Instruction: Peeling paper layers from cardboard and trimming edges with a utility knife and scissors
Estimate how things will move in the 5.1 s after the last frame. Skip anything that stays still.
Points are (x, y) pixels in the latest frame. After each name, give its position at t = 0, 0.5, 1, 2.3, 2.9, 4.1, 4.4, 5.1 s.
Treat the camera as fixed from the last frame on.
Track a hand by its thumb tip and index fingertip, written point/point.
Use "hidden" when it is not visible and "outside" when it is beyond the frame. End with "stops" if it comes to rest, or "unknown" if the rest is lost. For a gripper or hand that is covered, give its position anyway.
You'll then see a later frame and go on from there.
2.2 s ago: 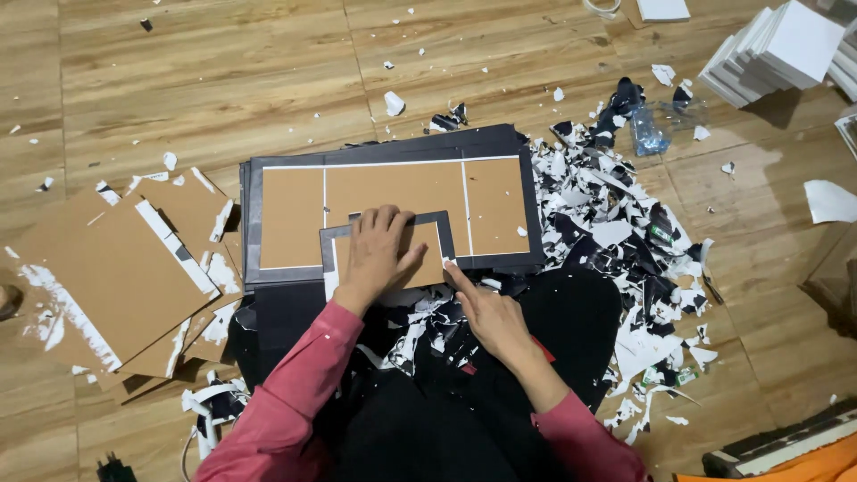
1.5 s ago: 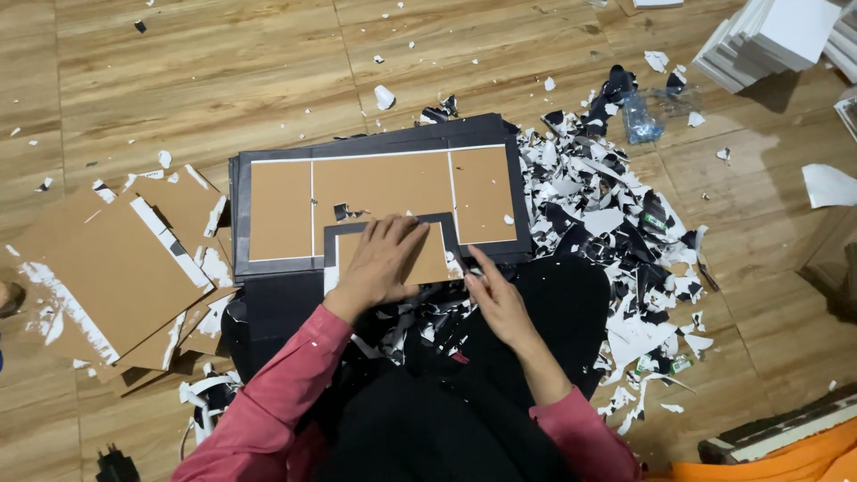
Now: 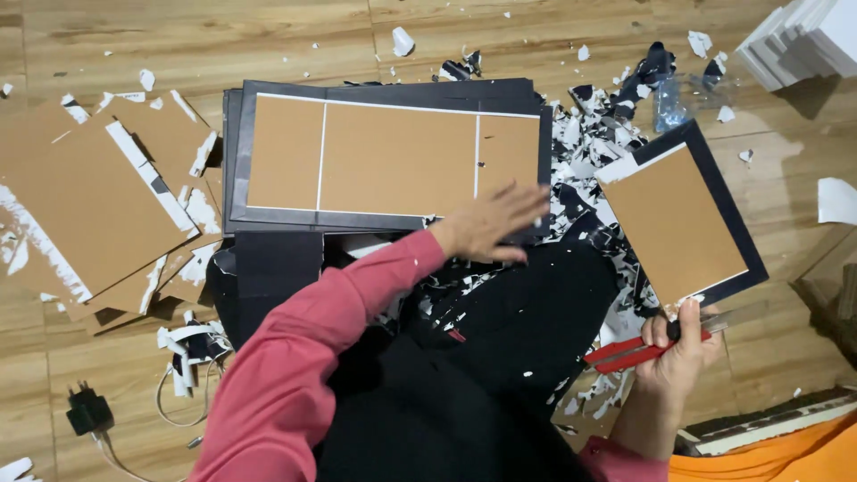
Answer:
small cardboard panel with black paper covering: (680, 220) (628, 201) (462, 222) (424, 195) (421, 192) (422, 194) (424, 194) (424, 204)
red utility knife: (656, 343) (622, 322) (513, 322) (487, 287) (480, 281) (480, 264) (481, 266) (464, 294)
left hand: (528, 261)/(551, 206) (484, 230)/(489, 175) (432, 225)/(433, 216) (444, 178)/(422, 134) (438, 174)/(422, 132) (435, 177)/(429, 136) (437, 177)/(432, 136) (441, 194)/(448, 154)
right hand: (688, 301)/(695, 317) (643, 278)/(649, 280) (501, 292)/(512, 296) (483, 287)/(486, 253) (477, 281)/(470, 253) (481, 271)/(470, 244) (485, 270)/(471, 242) (463, 293)/(451, 266)

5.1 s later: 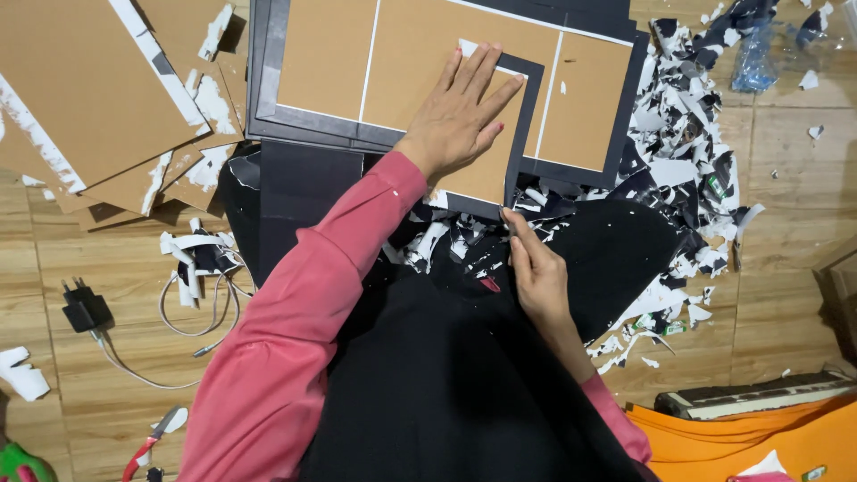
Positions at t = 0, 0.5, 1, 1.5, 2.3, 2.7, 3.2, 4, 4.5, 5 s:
small cardboard panel with black paper covering: (482, 134) (483, 136) (483, 135) (485, 132) (485, 130) (486, 129) (484, 131) (471, 155) (470, 154) (465, 180)
red utility knife: (518, 244) (520, 247) (521, 250) (517, 246) (513, 245) (514, 255) (520, 255) (514, 251) (513, 263) (490, 294)
left hand: (504, 125)/(525, 75) (506, 127)/(519, 71) (508, 120)/(518, 66) (507, 121)/(519, 64) (506, 122)/(520, 67) (507, 123)/(517, 67) (508, 126)/(519, 72) (514, 90)/(495, 74) (485, 10)/(466, 92) (466, 7)/(451, 95)
right hand: (516, 243)/(508, 211) (673, 194)/(699, 168) (517, 253)/(519, 213) (514, 250)/(512, 210) (509, 248)/(513, 209) (519, 233)/(518, 204) (523, 219)/(515, 219) (507, 224)/(506, 236) (491, 246)/(488, 252) (464, 276)/(465, 290)

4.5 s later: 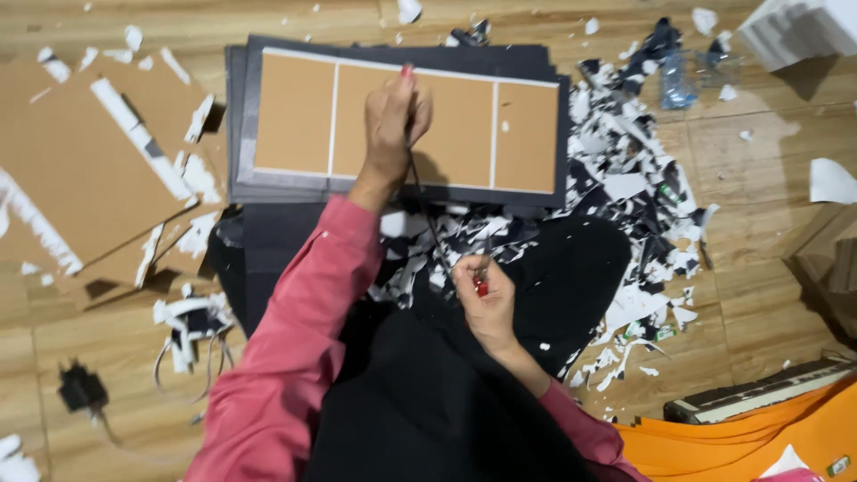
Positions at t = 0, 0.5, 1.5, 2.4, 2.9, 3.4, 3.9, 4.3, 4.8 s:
small cardboard panel with black paper covering: (423, 187) (423, 205) (425, 170) (422, 169) (421, 169) (422, 168) (421, 168) (428, 172) (439, 188)
red utility knife: (482, 281) (460, 309) (511, 235) (527, 259) (531, 239) (520, 224) (572, 197) (551, 243) (561, 243)
left hand: (410, 73)/(409, 136) (390, 72)/(391, 139) (453, 160)/(438, 114) (454, 151)/(448, 107) (453, 151)/(449, 108) (454, 151)/(451, 109) (453, 152)/(450, 111) (474, 173)/(471, 124) (499, 243)/(500, 214)
right hand: (460, 269)/(458, 274) (434, 296)/(437, 309) (491, 233)/(506, 204) (486, 239)/(487, 206) (485, 219)/(476, 191) (496, 210)/(482, 194) (490, 203)/(481, 190) (533, 237)/(529, 218) (549, 227)/(543, 216)

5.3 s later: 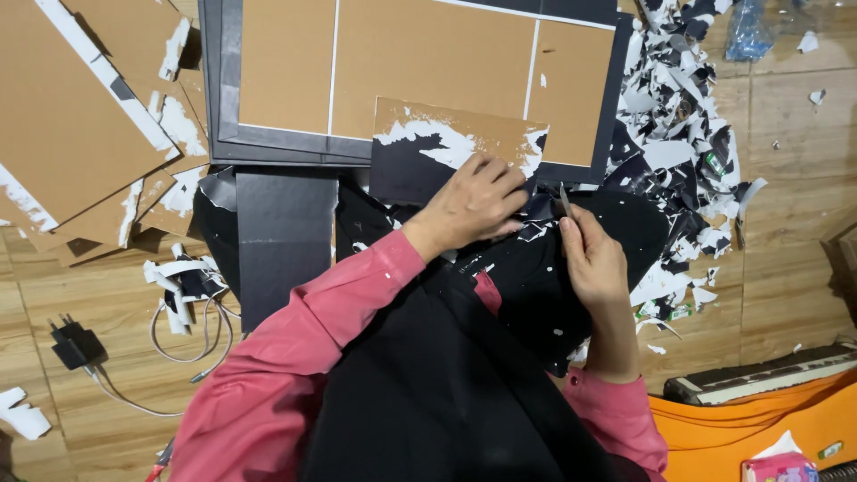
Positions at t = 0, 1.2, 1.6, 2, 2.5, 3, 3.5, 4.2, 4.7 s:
small cardboard panel with black paper covering: (458, 158) (451, 134) stops
red utility knife: (578, 236) (517, 257) (504, 249) (506, 250) (513, 245) (571, 253) (543, 252) (538, 245) (555, 251)
left hand: (525, 225)/(516, 199) (517, 177)/(503, 186) (511, 172)/(499, 182) (507, 176)/(492, 183) (495, 145)/(488, 148) (512, 163)/(484, 203) (502, 134)/(506, 98) (503, 131)/(498, 96) (502, 133)/(499, 93)
right hand: (565, 218)/(560, 204) (529, 228)/(515, 216) (515, 213)/(500, 208) (514, 216)/(497, 212) (516, 209)/(499, 204) (595, 218)/(568, 196) (532, 244)/(537, 196) (527, 232)/(534, 191) (529, 222)/(533, 186)

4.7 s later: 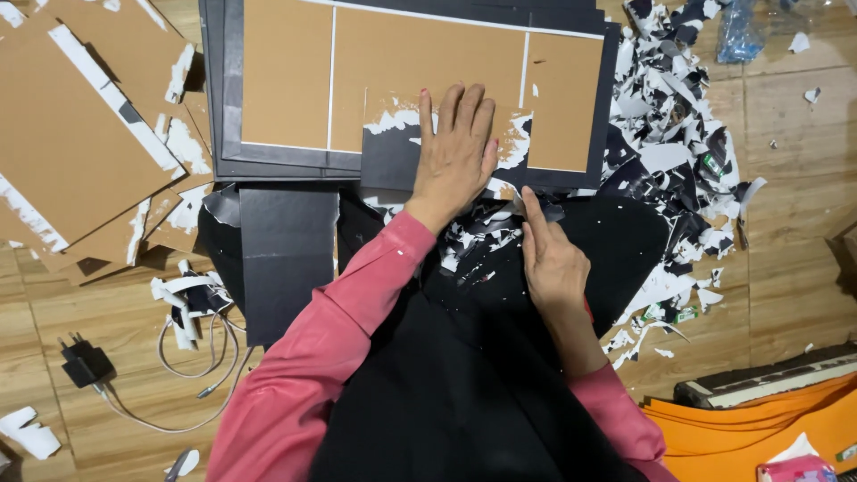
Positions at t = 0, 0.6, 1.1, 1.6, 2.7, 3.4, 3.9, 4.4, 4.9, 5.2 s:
small cardboard panel with black paper covering: (446, 145) (456, 152) (418, 123) (421, 131) (421, 131) (420, 131) (419, 127) (415, 135) stops
red utility knife: (552, 254) (545, 254) (540, 254) (548, 311) (551, 331) (547, 248) (548, 232) (533, 247) (549, 208) (524, 247)
left hand: (495, 141)/(490, 102) (500, 151)/(510, 124) (458, 159)/(468, 129) (446, 265)/(448, 244) (438, 249)/(407, 233) (452, 109)/(442, 77) (453, 116)/(469, 79) (450, 128)/(468, 97) (454, 135)/(472, 105) (457, 132)/(471, 105)
right hand: (526, 227)/(527, 192) (692, 185)/(702, 157) (530, 258)/(536, 210) (532, 300)/(536, 267) (545, 335)/(543, 282) (503, 223)/(495, 181) (505, 210)/(496, 164) (493, 227)/(482, 189) (538, 166)/(547, 127) (504, 243)/(502, 196)

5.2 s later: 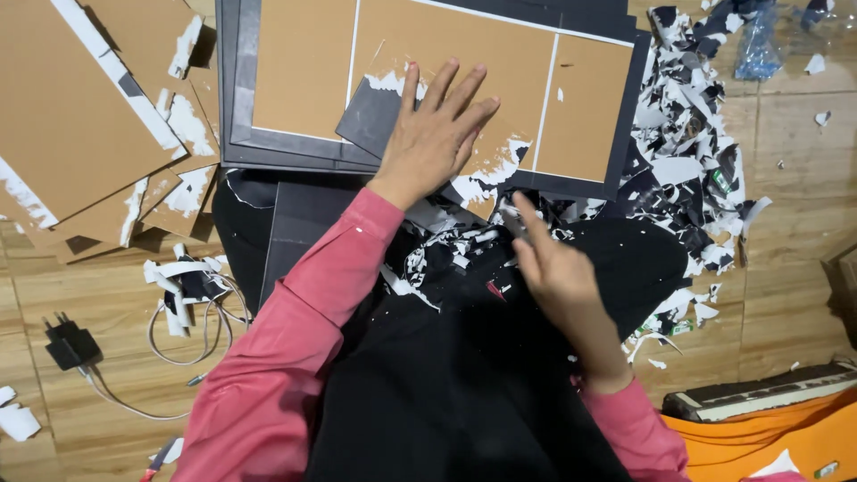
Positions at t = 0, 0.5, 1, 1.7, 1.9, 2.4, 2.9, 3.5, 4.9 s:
small cardboard panel with black paper covering: (434, 131) (434, 144) (435, 153) (436, 167) (438, 166) (443, 164) stops
red utility knife: (538, 252) (526, 243) (535, 221) (525, 244) (528, 238) (519, 277) (510, 275) (520, 270) (524, 270)
left hand: (477, 130)/(495, 103) (469, 141)/(473, 91) (473, 150)/(486, 105) (476, 155)/(482, 108) (476, 154)/(481, 109) (489, 154)/(494, 124) (493, 157)/(496, 128) (494, 156)/(499, 126) (502, 170)/(505, 125)
right hand: (518, 247)/(519, 199) (514, 237)/(518, 194) (529, 200)/(539, 162) (519, 230)/(523, 195) (523, 222)/(527, 185) (534, 233)/(528, 206) (520, 235)/(516, 213) (526, 216)/(513, 248) (556, 232)/(530, 221)

